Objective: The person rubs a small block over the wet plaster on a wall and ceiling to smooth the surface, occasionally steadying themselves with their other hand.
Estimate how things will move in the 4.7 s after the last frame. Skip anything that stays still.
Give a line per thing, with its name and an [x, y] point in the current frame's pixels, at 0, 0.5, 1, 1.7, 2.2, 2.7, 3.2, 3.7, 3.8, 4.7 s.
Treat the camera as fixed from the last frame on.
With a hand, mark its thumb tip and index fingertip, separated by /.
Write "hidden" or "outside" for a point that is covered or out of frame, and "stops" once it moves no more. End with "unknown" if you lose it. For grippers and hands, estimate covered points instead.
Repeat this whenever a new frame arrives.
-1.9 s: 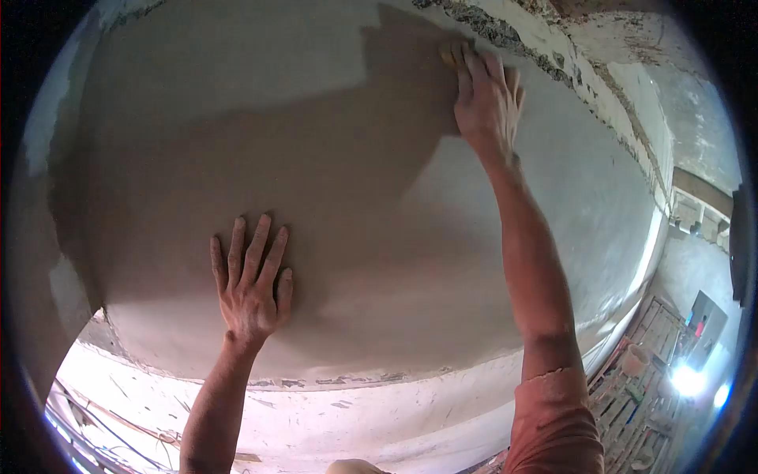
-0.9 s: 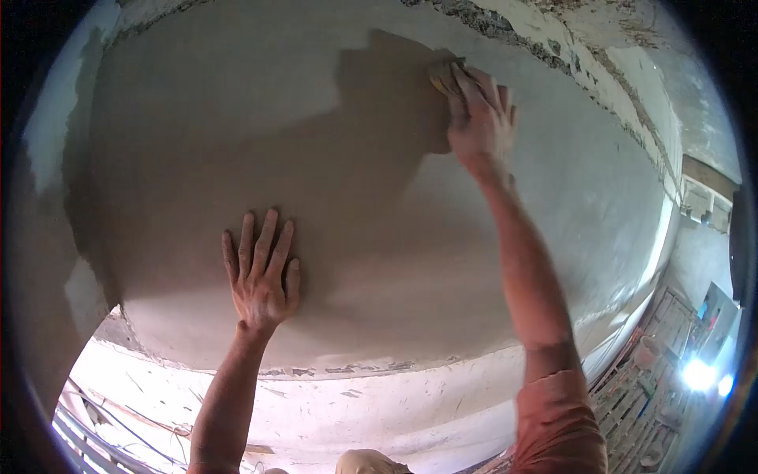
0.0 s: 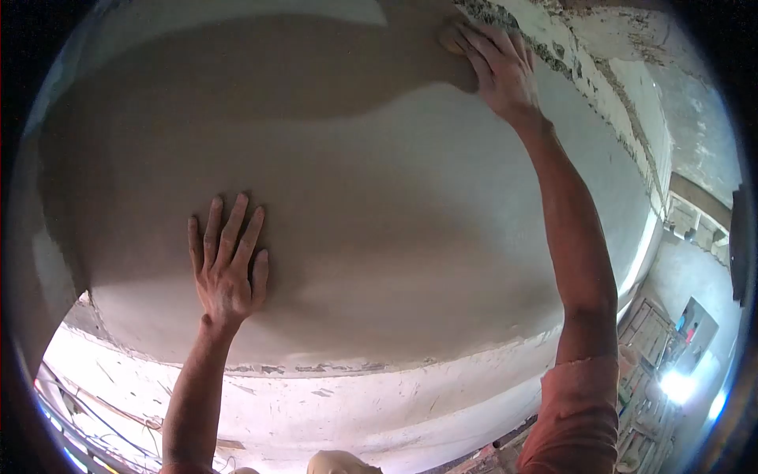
small yellow plaster-covered sponge block: [456, 38] [463, 31] [486, 48] [512, 53] [468, 30] [452, 18] [437, 12] [425, 20] [423, 61] [445, 62]
right hand: [486, 60]/[475, 34] [493, 50]/[481, 28] [512, 72]/[505, 50] [527, 63]/[519, 42] [466, 49]/[486, 24] [454, 34]/[468, 15] [440, 26]/[451, 10] [440, 40]/[450, 16] [439, 74]/[444, 48] [460, 78]/[464, 50]

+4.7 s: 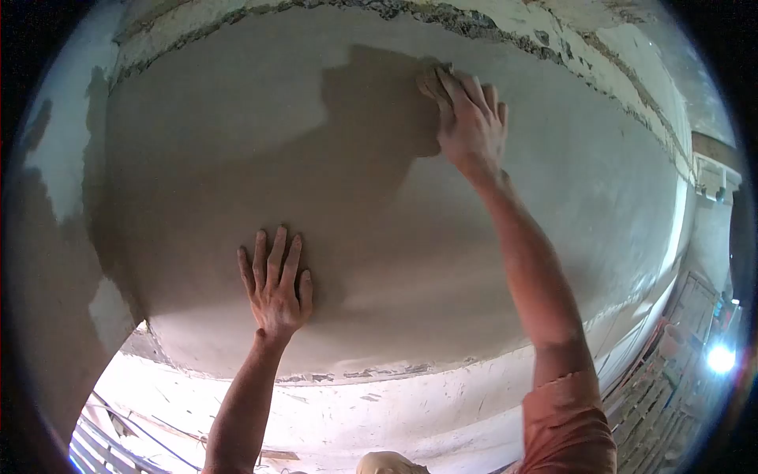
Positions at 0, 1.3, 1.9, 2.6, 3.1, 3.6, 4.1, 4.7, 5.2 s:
small yellow plaster-covered sponge block: [432, 82] [481, 84] [484, 62] [404, 77] [395, 93] [368, 114] [370, 45] [498, 69] [577, 89]
right hand: [449, 93]/[446, 66] [493, 93]/[486, 67] [496, 75]/[491, 50] [417, 101]/[421, 68] [410, 108]/[408, 78] [395, 130]/[394, 93] [387, 61]/[384, 35] [490, 85]/[501, 61] [568, 87]/[574, 75]

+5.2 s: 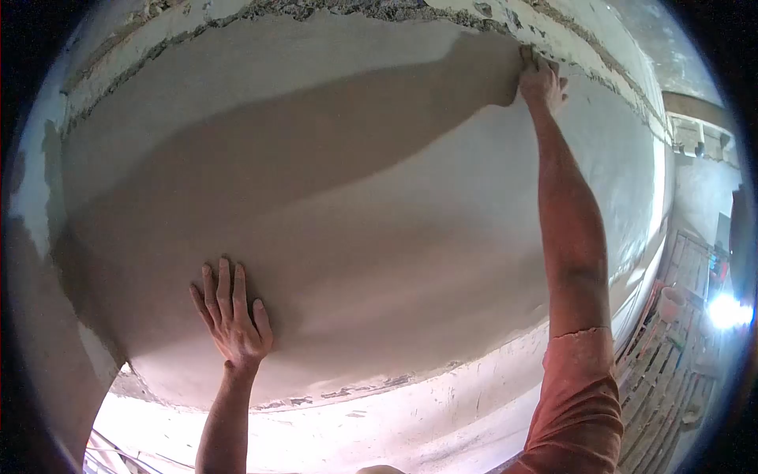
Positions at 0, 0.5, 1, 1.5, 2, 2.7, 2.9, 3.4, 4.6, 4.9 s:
small yellow plaster-covered sponge block: [529, 58] [502, 102] [504, 117] [473, 89] [463, 83] [336, 122] [423, 54] [448, 72] [504, 97] [492, 55]
right hand: [519, 58]/[525, 44] [497, 113]/[502, 95] [495, 128]/[502, 107] [467, 116]/[480, 90] [464, 100]/[474, 75] [375, 131]/[363, 98] [443, 76]/[433, 49] [473, 86]/[474, 72] [512, 111]/[528, 96] [491, 70]/[500, 57]

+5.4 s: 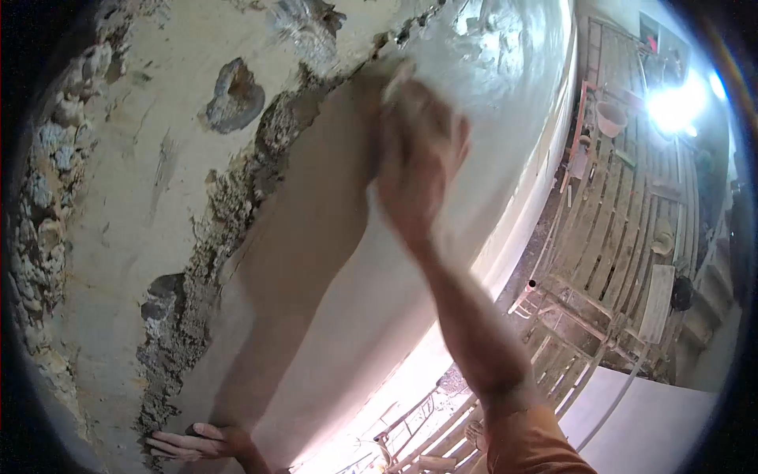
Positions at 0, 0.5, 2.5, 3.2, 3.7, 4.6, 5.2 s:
small yellow plaster-covered sponge block: [391, 85] [489, 1] [533, 428] [558, 247] [471, 86] [450, 150] [455, 81]
left hand: [192, 423]/[151, 429] [188, 422]/[149, 431] [200, 412]/[151, 414] [204, 376]/[148, 379] [206, 380]/[151, 380] unknown
right hand: [410, 112]/[411, 81] [487, 9]/[493, 1] [546, 422]/[536, 417] [563, 247]/[561, 238] [460, 94]/[494, 67] [445, 161]/[455, 137] [444, 107]/[461, 79]

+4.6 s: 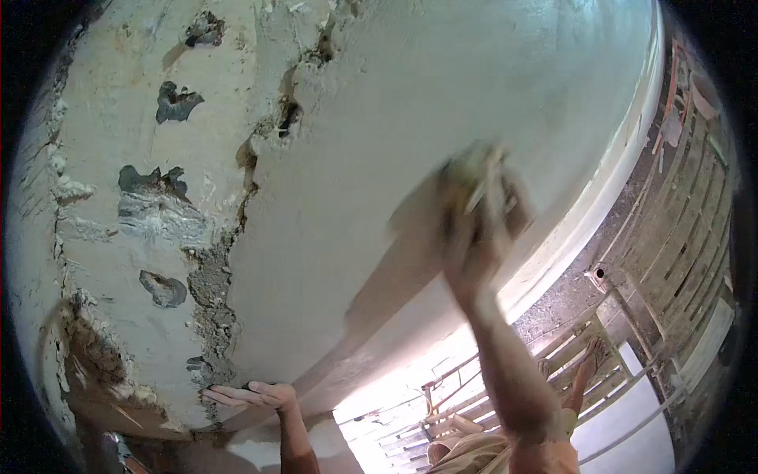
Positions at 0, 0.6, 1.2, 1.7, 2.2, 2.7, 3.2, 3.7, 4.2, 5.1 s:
small yellow plaster-covered sponge block: [474, 184] [468, 91] [435, 235] [283, 285] outside outside outside outside [437, 23] [487, 50]
right hand: [467, 197]/[482, 164] [451, 138]/[479, 86] [429, 257]/[447, 225] [327, 311]/[290, 288] outside outside outside [472, 38]/outside [462, 63]/outside [488, 87]/[506, 35]

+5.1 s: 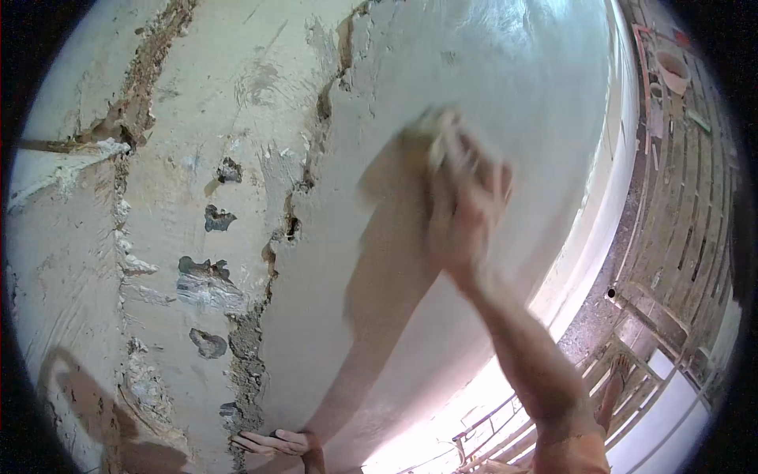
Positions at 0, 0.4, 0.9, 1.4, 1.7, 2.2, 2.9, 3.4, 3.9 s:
small yellow plaster-covered sponge block: [429, 140] [442, 76] [439, 56] [437, 78] [468, 85] [478, 121] [422, 97] [447, 126] [422, 195]
right hand: [438, 169]/[439, 124] [458, 98]/[457, 62] [456, 79]/[451, 34] [461, 99]/[449, 63] [481, 101]/[473, 67] [493, 135]/[488, 110] [440, 108]/[423, 68] [454, 139]/[443, 106] [434, 199]/[417, 180]

